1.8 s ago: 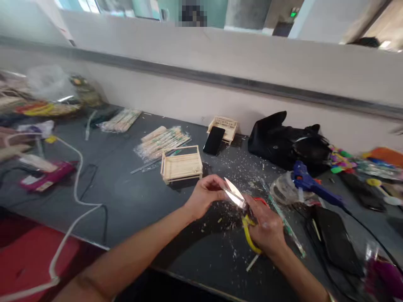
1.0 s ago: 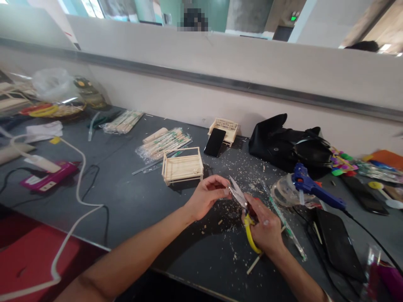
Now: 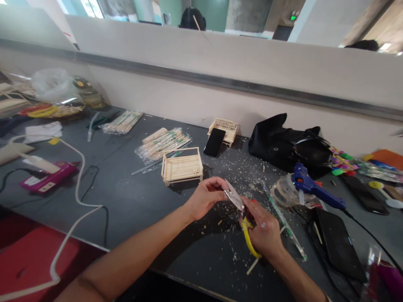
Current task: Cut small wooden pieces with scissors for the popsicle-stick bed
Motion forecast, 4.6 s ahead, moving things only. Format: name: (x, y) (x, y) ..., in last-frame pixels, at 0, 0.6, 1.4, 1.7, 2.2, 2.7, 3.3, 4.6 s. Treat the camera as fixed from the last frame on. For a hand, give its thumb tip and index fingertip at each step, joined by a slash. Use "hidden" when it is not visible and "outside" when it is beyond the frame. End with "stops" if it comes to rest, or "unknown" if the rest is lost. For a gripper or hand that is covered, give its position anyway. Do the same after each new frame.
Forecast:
yellow and red handled scissors: (244, 211) (245, 212) (250, 208) (244, 210) (244, 211) (245, 211) (252, 207) (245, 212)
small wooden star-shaped piece: (226, 191) (227, 192) (227, 189) (225, 189) (224, 188) (226, 188) (227, 183) (225, 189)
left hand: (233, 196)/(227, 191) (234, 197)/(228, 191) (231, 190)/(226, 186) (233, 193)/(227, 185) (233, 195)/(226, 182) (233, 194)/(226, 184) (231, 189)/(228, 180) (234, 196)/(226, 183)
right hand: (246, 215)/(236, 197) (249, 217)/(238, 197) (250, 209)/(245, 194) (247, 212)/(238, 196) (247, 213)/(238, 196) (249, 215)/(238, 199) (249, 207)/(245, 195) (248, 215)/(238, 197)

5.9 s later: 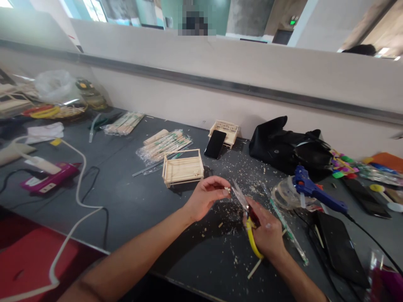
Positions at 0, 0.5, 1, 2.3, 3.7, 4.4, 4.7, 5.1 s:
left hand: (231, 194)/(228, 186) (232, 194)/(226, 188) (231, 193)/(227, 183) (232, 198)/(226, 193) (234, 203)/(228, 197) (233, 200)/(226, 195) stops
right hand: (248, 213)/(242, 198) (249, 216)/(239, 199) (248, 216)/(240, 198) (251, 219)/(238, 201) (251, 221)/(243, 194) (252, 215)/(245, 196) (249, 217)/(239, 199) (250, 218)/(240, 200)

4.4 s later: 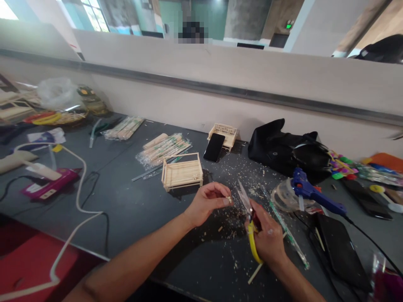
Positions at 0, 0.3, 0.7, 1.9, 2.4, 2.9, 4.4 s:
yellow and red handled scissors: (251, 217) (246, 218) (244, 219) (245, 220) (245, 220) (246, 222) (256, 208)
small wooden star-shaped piece: (229, 200) (228, 199) (226, 200) hidden hidden hidden (195, 163)
left hand: (232, 203)/(225, 199) (231, 202)/(226, 197) (232, 205)/(224, 197) (232, 208)/(227, 200) (233, 209)/(227, 200) (233, 207)/(226, 199) (193, 166)/(195, 164)
right hand: (251, 218)/(245, 199) (248, 221)/(238, 202) (250, 222)/(239, 203) (250, 223)/(239, 201) (250, 223)/(239, 200) (252, 225)/(239, 203) (253, 208)/(250, 196)

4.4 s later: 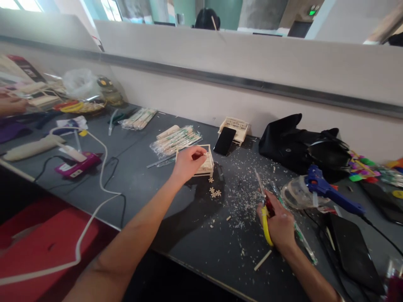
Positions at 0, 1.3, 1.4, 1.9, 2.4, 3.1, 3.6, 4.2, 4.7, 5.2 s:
yellow and red handled scissors: (264, 202) (266, 209) (267, 207) (259, 208) (254, 210) (254, 210) (253, 211) (253, 212) (254, 210) (257, 206)
small wooden star-shaped piece: (206, 154) (234, 177) (242, 180) (240, 184) (237, 187) (237, 189) (236, 189) (237, 188) (238, 187) (240, 186)
left hand: (205, 157)/(206, 155) (236, 178)/(231, 176) (244, 181)/(240, 178) (243, 185)/(239, 181) (245, 193)/(236, 185) (245, 195)/(236, 186) (245, 196)/(235, 187) (244, 196)/(235, 186) (243, 193)/(235, 185) (243, 190)/(236, 185)
right hand: (262, 202)/(259, 191) (261, 204)/(259, 191) (262, 204)/(259, 191) (256, 207)/(250, 192) (255, 212)/(247, 192) (254, 213)/(248, 190) (255, 214)/(248, 191) (256, 216)/(248, 192) (257, 214)/(247, 196) (256, 208)/(251, 192)

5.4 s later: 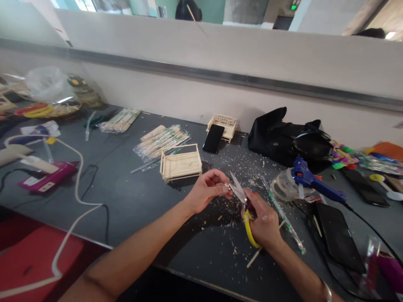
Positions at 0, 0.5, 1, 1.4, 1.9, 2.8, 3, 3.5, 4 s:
left hand: (232, 189)/(225, 183) (229, 186)/(224, 174) (228, 186)/(221, 180) (229, 186)/(225, 177) (227, 184)/(220, 180) (230, 189)/(227, 183) (230, 190)/(227, 184) (230, 191)/(227, 186) (230, 195)/(227, 188)

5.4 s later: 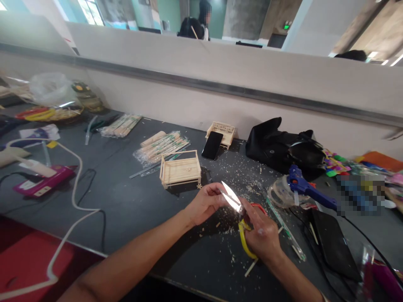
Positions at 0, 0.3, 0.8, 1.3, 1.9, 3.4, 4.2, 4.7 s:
right hand: (250, 220)/(237, 197) (250, 212)/(244, 194) (244, 215)/(236, 197) (246, 216)/(236, 197) (249, 217)/(237, 196) stops

